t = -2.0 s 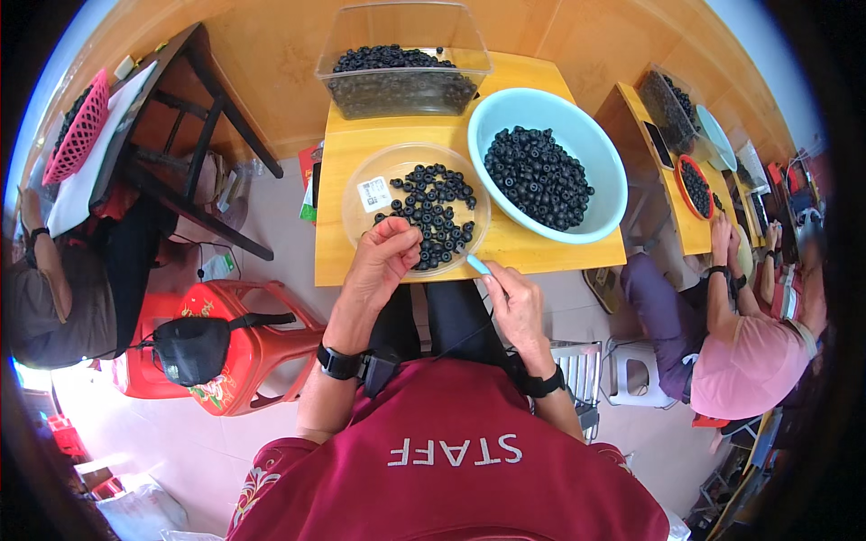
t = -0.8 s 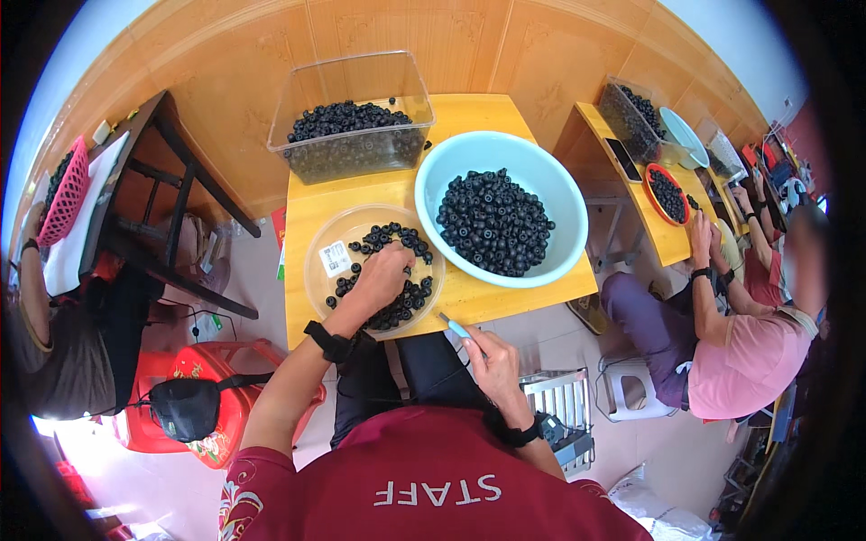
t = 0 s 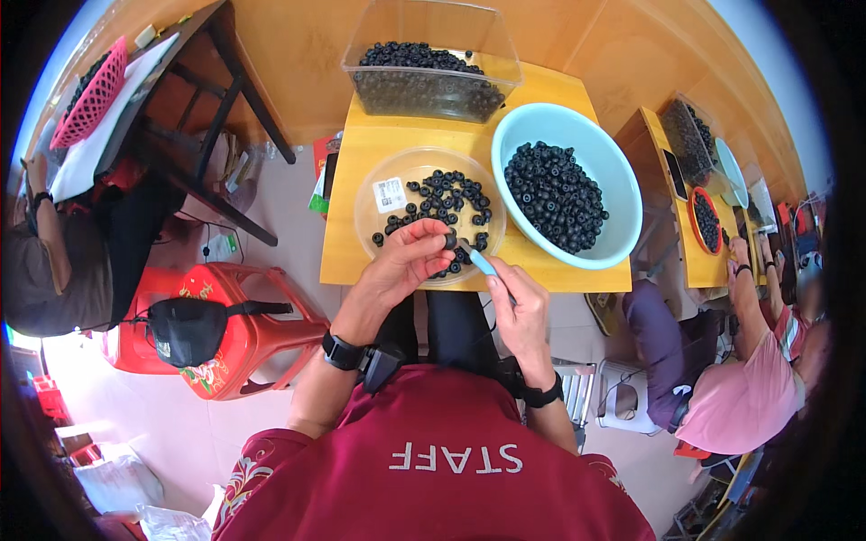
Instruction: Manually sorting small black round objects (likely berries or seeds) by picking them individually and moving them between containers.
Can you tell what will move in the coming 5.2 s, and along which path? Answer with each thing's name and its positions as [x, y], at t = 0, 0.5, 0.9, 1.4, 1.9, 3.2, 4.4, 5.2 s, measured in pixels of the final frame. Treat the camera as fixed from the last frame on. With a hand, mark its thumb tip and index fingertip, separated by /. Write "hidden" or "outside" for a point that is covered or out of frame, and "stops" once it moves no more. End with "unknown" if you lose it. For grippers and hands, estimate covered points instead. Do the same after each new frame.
small knife with light blue handle: [480, 261] [467, 262] [488, 249] [492, 261] [507, 286] [501, 273] [465, 269] [496, 258]
black round bead: [451, 241] [448, 249] [441, 263] [431, 247] hidden hidden hidden hidden
black round bead: hidden hidden hidden hidden hidden [456, 238] [448, 254] [427, 247]
left hand: [438, 238]/[443, 227] [435, 244]/[443, 233] [429, 258]/[436, 249] [425, 249]/[429, 234] [527, 159]/[526, 151] [448, 228]/[451, 225] [436, 245]/[444, 242] [416, 242]/[423, 234]
right hand: [489, 277]/[490, 259] [479, 279]/[476, 260] [499, 262]/[497, 248] [502, 277]/[500, 264] [514, 299]/[514, 288] [510, 289]/[509, 275] [483, 282]/[478, 264] [505, 274]/[505, 261]

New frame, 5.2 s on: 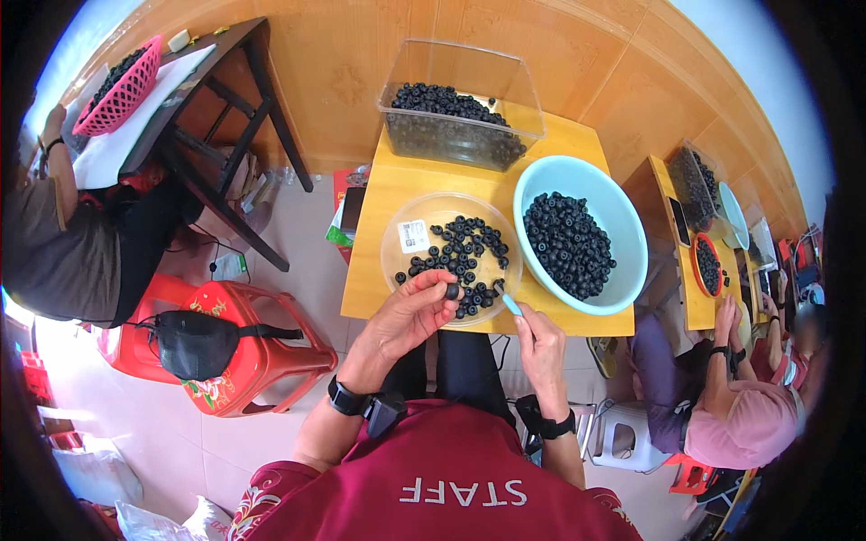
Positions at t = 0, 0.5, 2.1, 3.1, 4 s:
small knife with light blue handle: [510, 303] [500, 329] [515, 322] [477, 311] [505, 321]
black round bead: [451, 291] [468, 266] hidden hidden hidden
black round bead: hidden hidden [468, 281] [460, 299] [456, 285]
left hand: [440, 286]/[447, 278] [466, 269]/[458, 263] [460, 280]/[462, 271] [448, 294]/[457, 288] [457, 290]/[449, 278]
right hand: [518, 317]/[519, 306] [508, 343]/[508, 336] [522, 337]/[522, 324] [489, 326]/[489, 308] [514, 336]/[515, 325]

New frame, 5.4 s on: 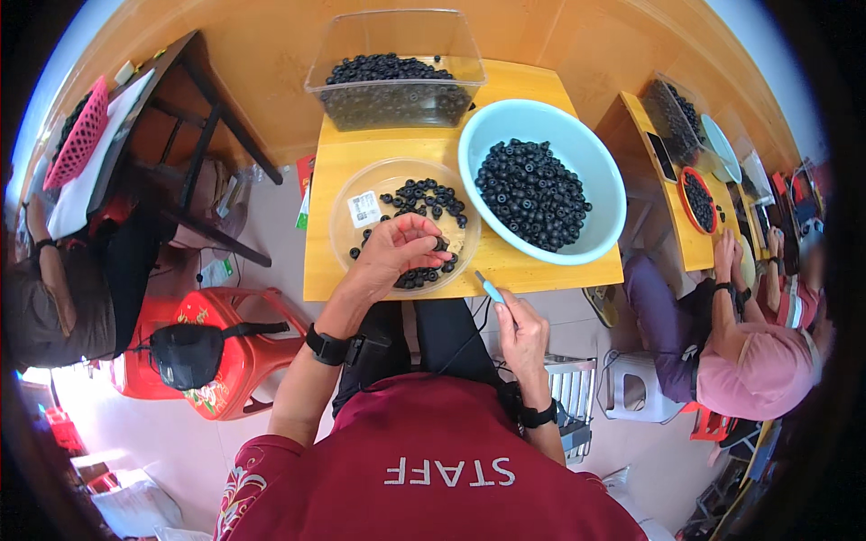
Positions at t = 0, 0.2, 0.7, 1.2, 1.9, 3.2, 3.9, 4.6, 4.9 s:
small knife with light blue handle: [491, 289] [481, 285] [456, 272] [438, 275] [465, 251] hidden [500, 288] [460, 277] [455, 277]
black round bead: [441, 243] [419, 247] [410, 258] [415, 260] [406, 280] hidden hidden hidden hidden
black round bead: hidden hidden hidden hidden hidden hidden [454, 246] [438, 261] [434, 262]
left hand: [433, 242]/[436, 233] [411, 252]/[419, 231] [399, 259]/[410, 244] [402, 258]/[410, 245] [394, 274]/[400, 268] [449, 245]/[448, 241] [450, 253]/[450, 242] [426, 262]/[431, 250] [421, 263]/[426, 252]
right hand: [501, 305]/[500, 292] [493, 299]/[491, 286] [470, 287]/[467, 269] [451, 290]/[448, 271] [476, 272]/[475, 256] unknown

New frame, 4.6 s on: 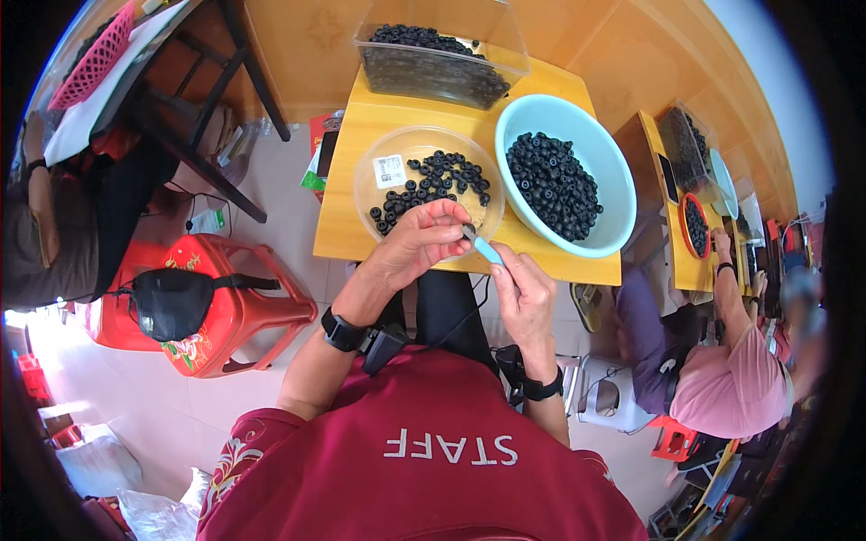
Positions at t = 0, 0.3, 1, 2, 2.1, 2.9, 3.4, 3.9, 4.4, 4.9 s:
small knife with light blue handle: [486, 249] [481, 249] [501, 241] [510, 274] [509, 274] [503, 266] [474, 251] [468, 250] [498, 238] [506, 265]
black round bead: [468, 230] [464, 230] [449, 238] hidden hidden hidden hidden hidden hidden hidden
black round bead: hidden hidden hidden hidden [456, 240] [449, 219] [450, 230] [448, 234] [444, 245] [476, 219]
left hand: [457, 229]/[462, 218] [452, 229]/[457, 219] [439, 234]/[443, 225] [457, 237]/[467, 228] [451, 243]/[464, 234] [444, 220]/[454, 204] [439, 232]/[446, 218] [438, 233]/[440, 222] [433, 240]/[434, 231] [470, 216]/[477, 206]
right hand: [494, 265]/[495, 249] [491, 265]/[492, 248] [510, 256]/[510, 244] [517, 290]/[518, 278] [517, 291]/[518, 279] [512, 281]/[513, 268] [483, 267]/[483, 250] [478, 267]/[478, 249] [506, 253]/[505, 240] [514, 280]/[515, 267]

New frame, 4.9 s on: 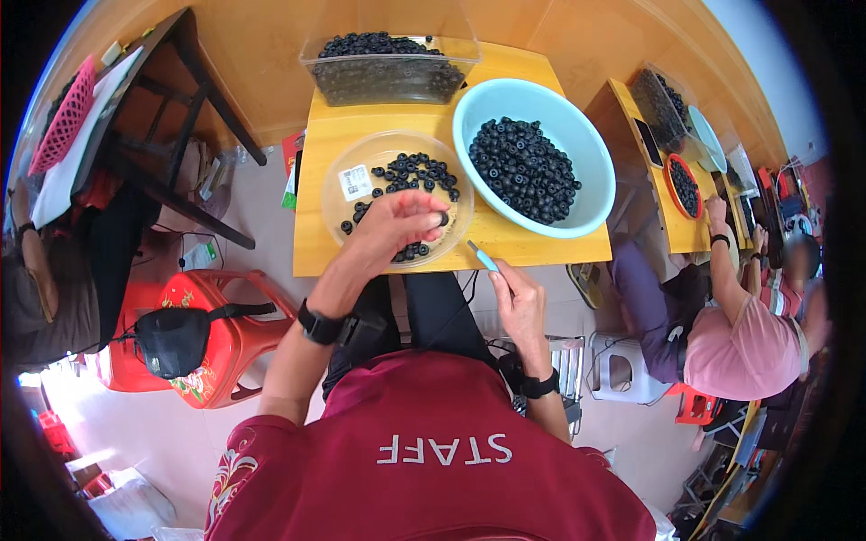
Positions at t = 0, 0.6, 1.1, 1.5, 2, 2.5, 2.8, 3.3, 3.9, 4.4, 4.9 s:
small knife with light blue handle: [484, 258] [492, 263] [493, 269] [495, 264] [456, 245] [449, 246] [450, 246] [457, 239] [494, 264] [501, 270] [495, 272]
black round bead: [453, 195] [453, 195] [448, 206] [439, 204] [432, 222] [426, 229] [426, 230] [420, 247] [442, 209] hidden hidden
left hand: [436, 215]/[442, 204] [454, 164]/[455, 159] [446, 210]/[449, 198] [433, 208]/[441, 200] [421, 223]/[429, 210] [414, 225]/[420, 217] [415, 227]/[418, 220] [410, 243]/[413, 237] [438, 205]/[444, 198] [454, 164]/[455, 160] [449, 192]/[445, 178]
right hand: [495, 273]/[494, 260] [502, 279]/[502, 266] [502, 284]/[502, 273] [505, 280]/[504, 268] [468, 261]/[466, 246] [462, 262]/[460, 245] [462, 261]/[460, 242] [469, 253]/[468, 240] [502, 279]/[502, 267] [509, 284]/[509, 272] [503, 287]/[503, 276]

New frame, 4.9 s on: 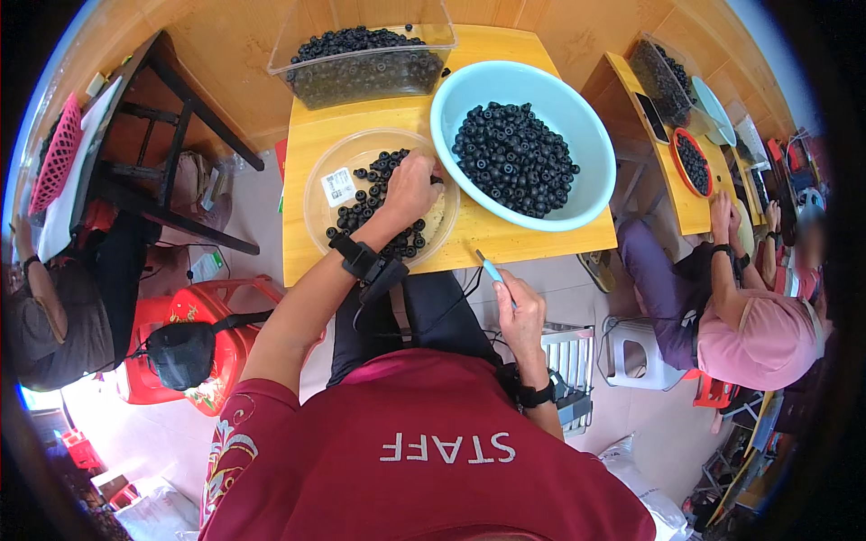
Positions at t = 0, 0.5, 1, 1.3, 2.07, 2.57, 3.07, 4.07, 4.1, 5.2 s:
small knife with light blue handle: [490, 268] [473, 256] [431, 250] [430, 251] [431, 254] [478, 239] [493, 263] [492, 264] [492, 262] [431, 248]
black round bead: [436, 180] [404, 206] [411, 232] [408, 235] [407, 239] [397, 244] [478, 158] hidden hidden hidden
black round bead: hidden [425, 198] [425, 198] [425, 198] [425, 198] [425, 198] [427, 196] [431, 194] [433, 189] [412, 230]
left hand: [438, 186]/[432, 171] [394, 198]/[407, 192] [396, 226]/[410, 221] [393, 230]/[406, 224] [392, 235]/[402, 229] [385, 239]/[393, 230] [458, 164]/[464, 151] [427, 197]/[430, 189] [427, 195]/[429, 188] [386, 232]/[396, 221]
right hand: [499, 283]/[499, 271] [485, 273]/[484, 259] [444, 267]/[442, 250] [443, 266]/[441, 250] [448, 267]/[442, 249] [489, 256]/[489, 243] [502, 278]/[501, 264] [502, 279]/[501, 266] [501, 277]/[501, 264] [444, 263]/[441, 244]

